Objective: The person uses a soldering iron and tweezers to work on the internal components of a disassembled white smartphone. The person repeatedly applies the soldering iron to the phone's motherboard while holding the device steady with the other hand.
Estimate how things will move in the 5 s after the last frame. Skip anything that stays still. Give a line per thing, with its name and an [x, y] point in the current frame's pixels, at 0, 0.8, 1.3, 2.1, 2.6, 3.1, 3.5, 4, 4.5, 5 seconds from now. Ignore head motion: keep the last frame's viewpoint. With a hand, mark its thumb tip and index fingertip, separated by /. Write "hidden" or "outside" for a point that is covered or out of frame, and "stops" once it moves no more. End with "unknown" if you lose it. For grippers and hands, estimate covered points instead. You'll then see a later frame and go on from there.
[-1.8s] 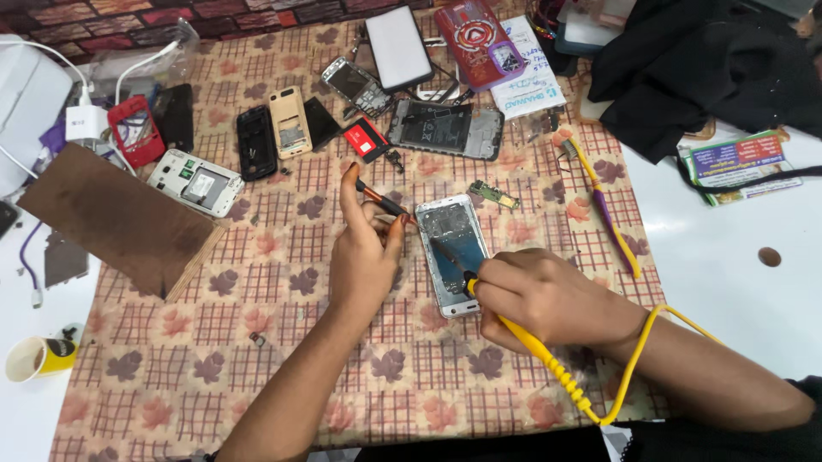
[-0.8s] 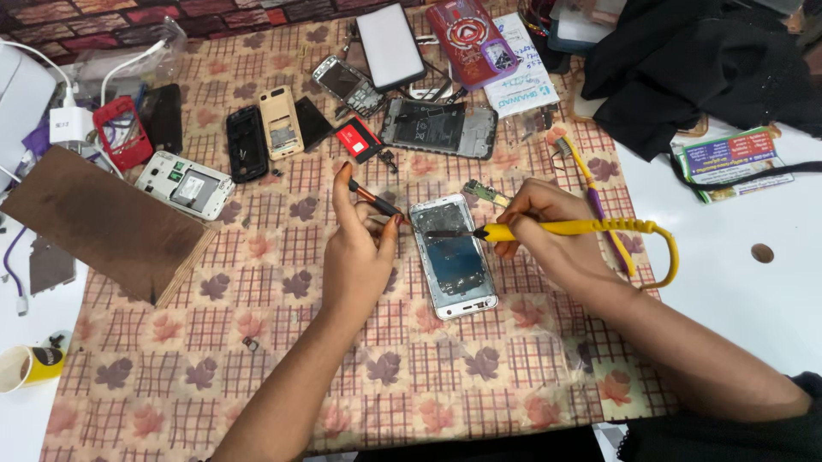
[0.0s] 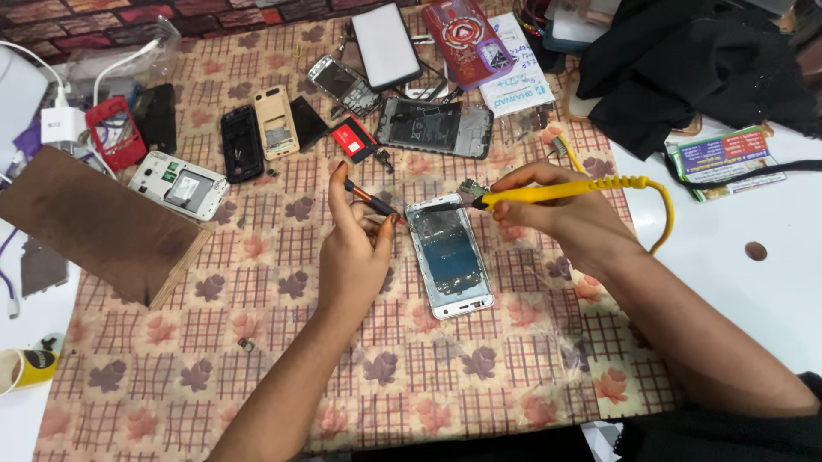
yellow soldering iron: [529, 194] [529, 215] [530, 219] [530, 218] [526, 222] [524, 222] [525, 222] [530, 233] [533, 220] [536, 220]
right hand: [503, 211]/[498, 194] [502, 231]/[503, 222] [499, 235]/[502, 225] [492, 231]/[505, 225] [496, 235]/[503, 230] [496, 235]/[502, 229] [494, 236]/[500, 231] [497, 242]/[504, 240] [508, 221]/[510, 220] [512, 224]/[512, 223]

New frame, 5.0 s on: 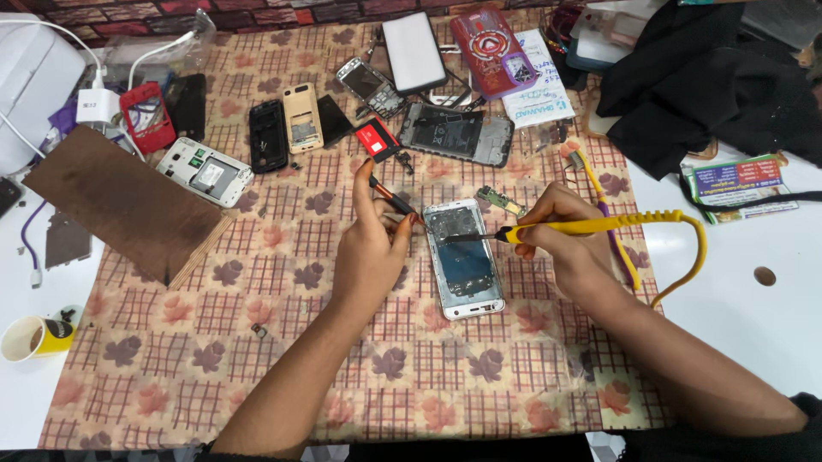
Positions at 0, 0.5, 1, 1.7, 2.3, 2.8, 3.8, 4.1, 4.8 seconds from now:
yellow soldering iron: [555, 228] [556, 227] [551, 229] [549, 229] [547, 229] [545, 233] [550, 224] [550, 229] [528, 292]
right hand: [531, 231]/[530, 230] [532, 230]/[532, 231] [522, 232]/[524, 234] [519, 232]/[521, 231] [516, 230]/[519, 229] [511, 232]/[518, 235] [521, 225]/[526, 224] [519, 232]/[525, 234] [505, 294]/[516, 285]

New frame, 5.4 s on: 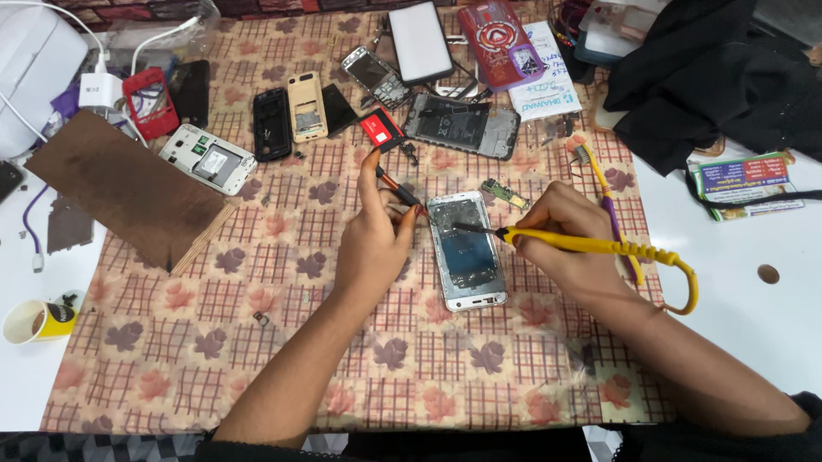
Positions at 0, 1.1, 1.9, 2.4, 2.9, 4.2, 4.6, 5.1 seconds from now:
right hand: [519, 242]/[527, 234] [521, 239]/[533, 235] [519, 236]/[534, 237] [517, 236]/[529, 237] [516, 237]/[525, 237] [522, 233]/[529, 236] [519, 239]/[525, 239] [513, 245]/[520, 250]

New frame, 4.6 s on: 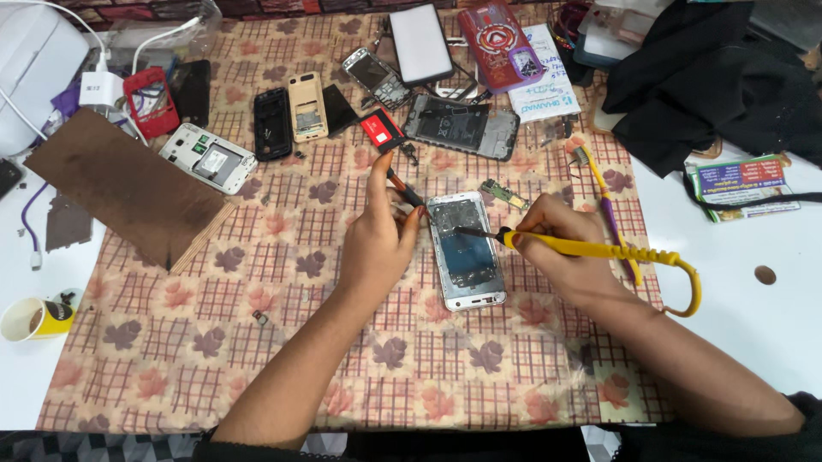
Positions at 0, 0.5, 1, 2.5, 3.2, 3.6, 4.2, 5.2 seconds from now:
yellow soldering iron: [556, 245] [551, 255] [550, 235] [544, 260] [540, 268] [556, 226] [548, 245] [539, 259]
right hand: [521, 239]/[527, 240] [515, 246]/[522, 250] [517, 225]/[521, 224] [510, 242]/[518, 240] [507, 246]/[514, 246] [528, 214]/[531, 222] [517, 229]/[523, 228] [508, 243]/[516, 244]

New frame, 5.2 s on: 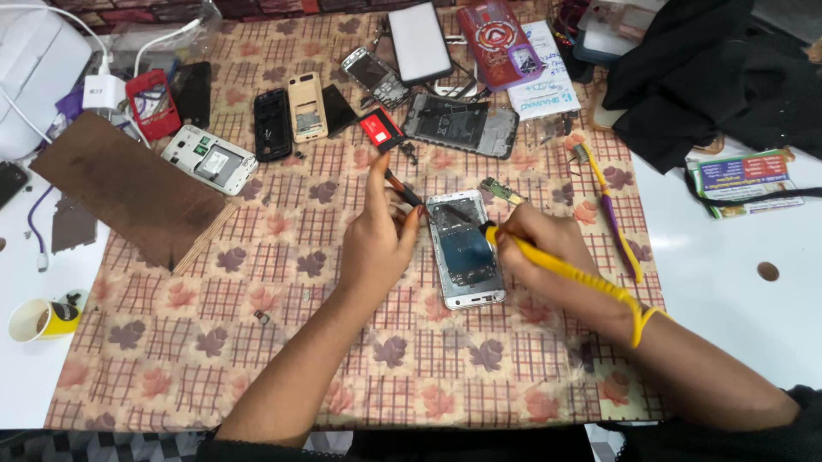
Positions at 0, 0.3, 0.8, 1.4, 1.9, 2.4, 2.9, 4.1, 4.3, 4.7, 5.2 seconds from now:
yellow soldering iron: [537, 257] [554, 221] [543, 243] [560, 216] [554, 226] [548, 247] [546, 249] [522, 291] [523, 286] [529, 280] [531, 272]
left hand: [416, 212]/[381, 155] [419, 213]/[385, 159] [421, 213]/[385, 155] [422, 214]/[392, 162] [423, 213]/[392, 163] [423, 214]/[393, 162] [423, 214]/[395, 161] [421, 213]/[393, 162] [423, 214]/[392, 161] [422, 213]/[391, 159] [423, 213]/[400, 161]
right hand: [506, 241]/[515, 241] [524, 209]/[529, 212] [509, 228]/[520, 229] [533, 206]/[534, 210] [525, 214]/[528, 216] [511, 233]/[522, 232] [512, 234]/[522, 232] [492, 266]/[505, 262] [494, 261]/[509, 258] [494, 260]/[507, 255] [499, 255]/[510, 247]

